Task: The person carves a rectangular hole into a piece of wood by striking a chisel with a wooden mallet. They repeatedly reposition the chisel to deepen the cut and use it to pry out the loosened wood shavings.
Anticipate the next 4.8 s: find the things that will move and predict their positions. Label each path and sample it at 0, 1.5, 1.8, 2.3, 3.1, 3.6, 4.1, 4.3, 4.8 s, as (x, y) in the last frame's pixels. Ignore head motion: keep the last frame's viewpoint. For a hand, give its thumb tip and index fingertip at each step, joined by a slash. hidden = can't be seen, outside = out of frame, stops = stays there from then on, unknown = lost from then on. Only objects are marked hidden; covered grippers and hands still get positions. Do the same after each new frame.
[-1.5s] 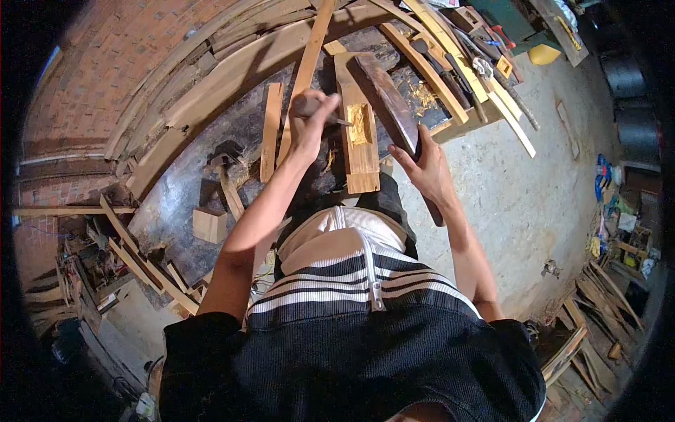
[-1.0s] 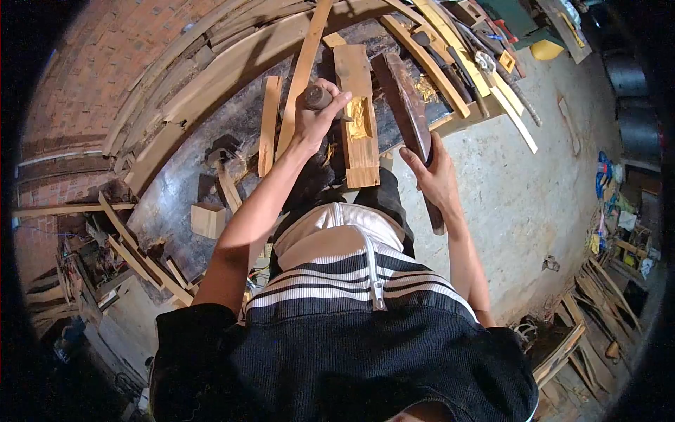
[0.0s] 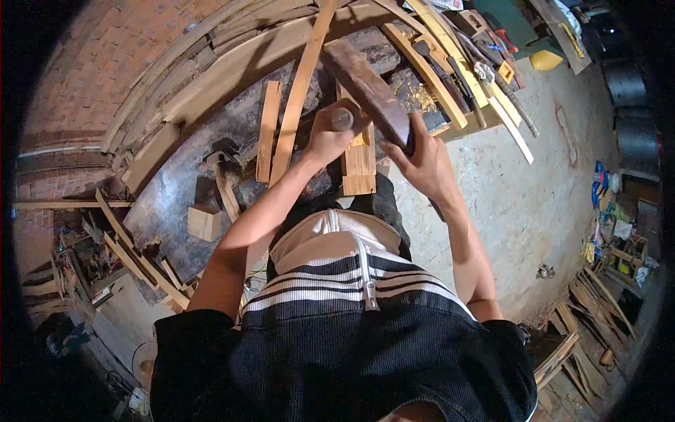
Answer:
wooden-handled chisel: (342, 119) (347, 123) (314, 112) (318, 115) (346, 127) (319, 116) (323, 111) (325, 109) (330, 104)
dark wooden mallet: (378, 105) (356, 92) (370, 112) (395, 122) (369, 115) (407, 121) (349, 124) (349, 109) (407, 110)
left hand: (366, 118)/(360, 114) (368, 128)/(367, 110) (330, 97)/(323, 95) (338, 104)/(331, 106) (363, 123)/(363, 118) (342, 104)/(332, 108) (360, 132)/(356, 121) (361, 139)/(357, 123) (355, 103)/(346, 103)
right hand: (384, 143)/(407, 126) (372, 151)/(394, 111) (373, 155)/(397, 135) (391, 158)/(413, 145) (381, 164)/(402, 140) (397, 160)/(420, 144) (374, 172)/(391, 141) (370, 173)/(391, 140) (396, 150)/(418, 138)

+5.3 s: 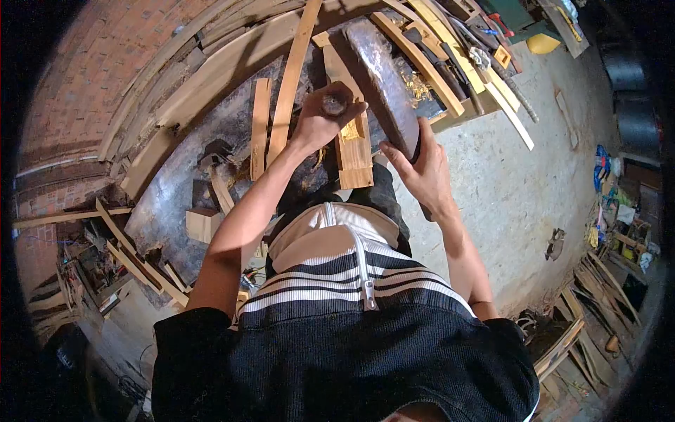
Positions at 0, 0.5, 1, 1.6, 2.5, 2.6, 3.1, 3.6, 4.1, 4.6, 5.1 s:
wooden-handled chisel: (334, 104) (319, 105) (304, 106) (322, 99) (346, 103) (347, 114) (315, 93) (322, 101) (301, 95) (317, 96) (317, 104)
dark wooden mallet: (391, 99) (353, 95) (392, 96) (393, 112) (389, 77) (356, 91) (366, 98) (398, 114) (386, 111) (367, 56) (325, 87)
left hand: (363, 106)/(350, 108) (359, 107)/(356, 97) (321, 93)/(314, 95) (351, 95)/(338, 97) (369, 103)/(360, 104) (367, 107)/(363, 103) (337, 89)/(330, 87) (349, 99)/(337, 100) (312, 75)/(302, 79) (343, 86)/(332, 96) (339, 91)/(332, 85)
right hand: (384, 147)/(409, 132) (370, 146)/(394, 116) (384, 139)/(406, 125) (387, 151)/(409, 139) (382, 138)/(413, 105) (373, 141)/(398, 111) (370, 145)/(394, 119) (392, 154)/(414, 146) (383, 149)/(404, 141) (355, 110)/(385, 69) (352, 125)/(368, 95)

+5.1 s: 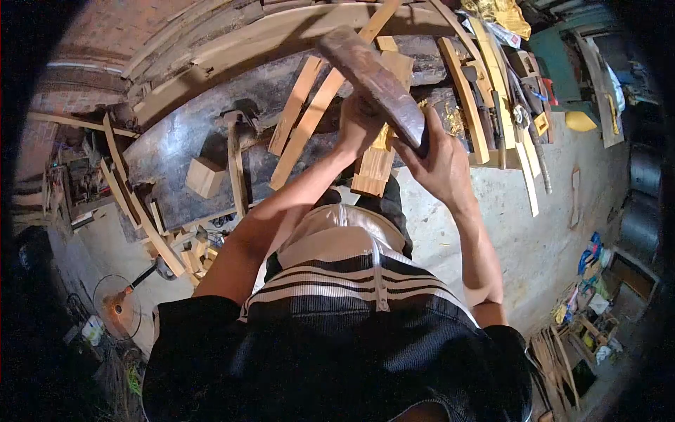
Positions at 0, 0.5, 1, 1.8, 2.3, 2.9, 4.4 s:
wooden-handled chisel: (368, 107) (362, 94) (363, 93) (367, 106) (347, 97) (359, 101) (363, 112)
dark wooden mallet: (387, 97) (439, 126) (436, 119) (385, 93) (443, 122) (448, 101) (440, 123)
left hand: (394, 103)/(389, 95) (392, 92)/(378, 97) (388, 91)/(377, 96) (394, 99)/(386, 90) (369, 85)/(358, 90) (384, 97)/(376, 99) (393, 101)/(380, 106)
right hand: (398, 143)/(423, 121) (427, 159)/(442, 155) (423, 153)/(438, 149) (401, 142)/(424, 119) (432, 153)/(446, 151) (432, 140)/(447, 132) (441, 158)/(457, 145)

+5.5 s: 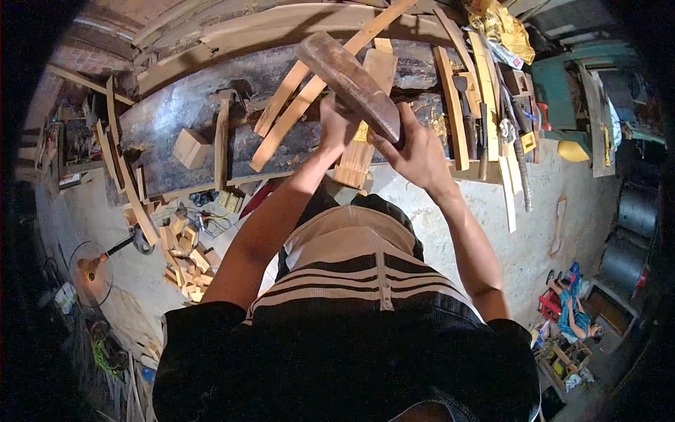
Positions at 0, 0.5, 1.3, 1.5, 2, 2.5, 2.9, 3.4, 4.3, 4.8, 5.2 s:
wooden-handled chisel: (344, 108) (346, 90) (337, 83) (347, 87) (362, 98) (322, 89) (330, 87) (344, 61) (347, 104) (320, 91) (337, 102)
dark wooden mallet: (363, 93) (420, 113) (407, 109) (406, 73) (369, 66) (383, 93) (417, 111) (424, 108) (363, 93) (391, 89) (402, 102)
left hand: (365, 100)/(361, 92) (372, 86)/(359, 90) (362, 77)/(351, 79) (371, 82)/(363, 88) (382, 97)/(376, 90) (341, 82)/(333, 82) (351, 70)/(339, 73) (374, 58)/(362, 59) (368, 92)/(364, 83) (343, 85)/(338, 89) (363, 96)/(355, 101)
right hand: (375, 138)/(396, 118) (414, 142)/(432, 139) (405, 144)/(427, 135) (402, 121)/(429, 106) (384, 122)/(405, 97) (387, 128)/(408, 109) (412, 141)/(428, 132) (416, 139)/(434, 136) (383, 131)/(405, 109) (391, 128)/(409, 113) (403, 138)/(422, 125)

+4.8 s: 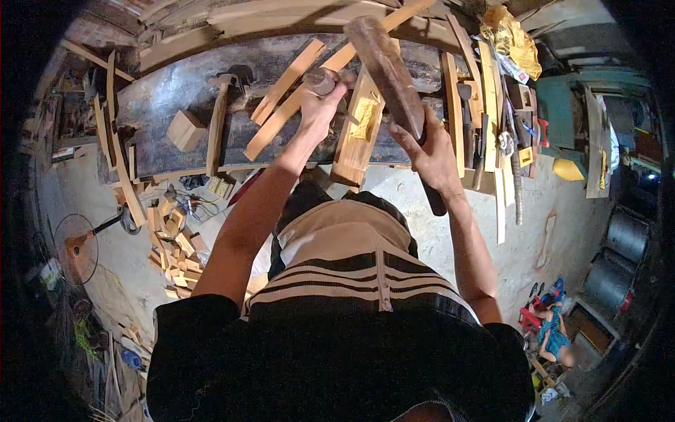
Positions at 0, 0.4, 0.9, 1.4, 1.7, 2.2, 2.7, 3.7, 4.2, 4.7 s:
wooden-handled chisel: (324, 84) (339, 97) (328, 91) (343, 94) (349, 102) (325, 91) (325, 80) (340, 105) (334, 95) (303, 103)
dark wooden mallet: (397, 91) (406, 104) (403, 106) (392, 70) (365, 78) (406, 98) (407, 111) (348, 89) (369, 87) (406, 109)
left hand: (348, 81)/(342, 84) (367, 94)/(358, 99) (355, 84)/(344, 88) (369, 91)/(361, 91) (375, 99)/(370, 91) (353, 84)/(342, 88) (353, 74)/(339, 79) (364, 95)/(361, 92) (356, 97)/(351, 95) (294, 76)/(289, 80)
right hand: (393, 130)/(412, 117) (403, 141)/(423, 130) (399, 140)/(421, 127) (389, 133)/(421, 102) (382, 140)/(404, 108) (402, 135)/(418, 121) (403, 148)/(422, 137) (370, 134)/(393, 103) (379, 129)/(401, 100) (402, 143)/(419, 133)

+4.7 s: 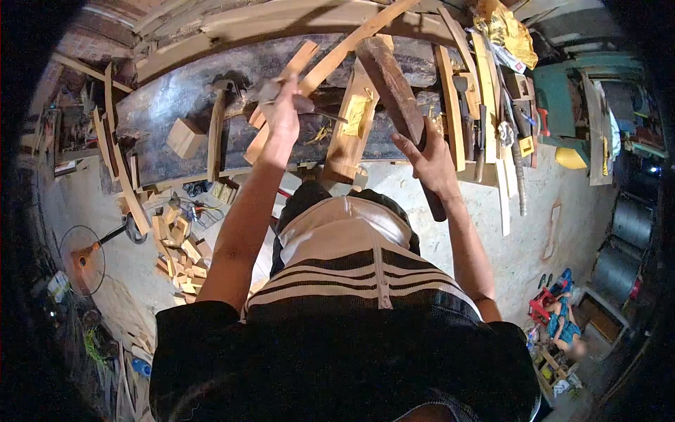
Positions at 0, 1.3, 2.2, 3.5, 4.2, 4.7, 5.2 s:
wooden-handled chisel: (298, 103) (332, 101) (329, 84) (296, 107) (325, 84) (356, 95) (337, 83)
dark wooden mallet: (400, 103) (354, 91) (402, 98) (408, 103) (404, 98) (365, 69) (382, 80)
left hand: (288, 77)/(283, 82) (349, 95)/(345, 90) (357, 80)/(345, 83) (284, 78)/(280, 85) (348, 74)/(337, 77) (380, 89)/(372, 80) (360, 80)/(358, 79)
right hand: (398, 137)/(415, 126) (371, 138)/(389, 102) (398, 128)/(410, 115) (406, 134)/(420, 124) (403, 132)/(421, 122) (382, 120)/(407, 89) (387, 123)/(406, 97)

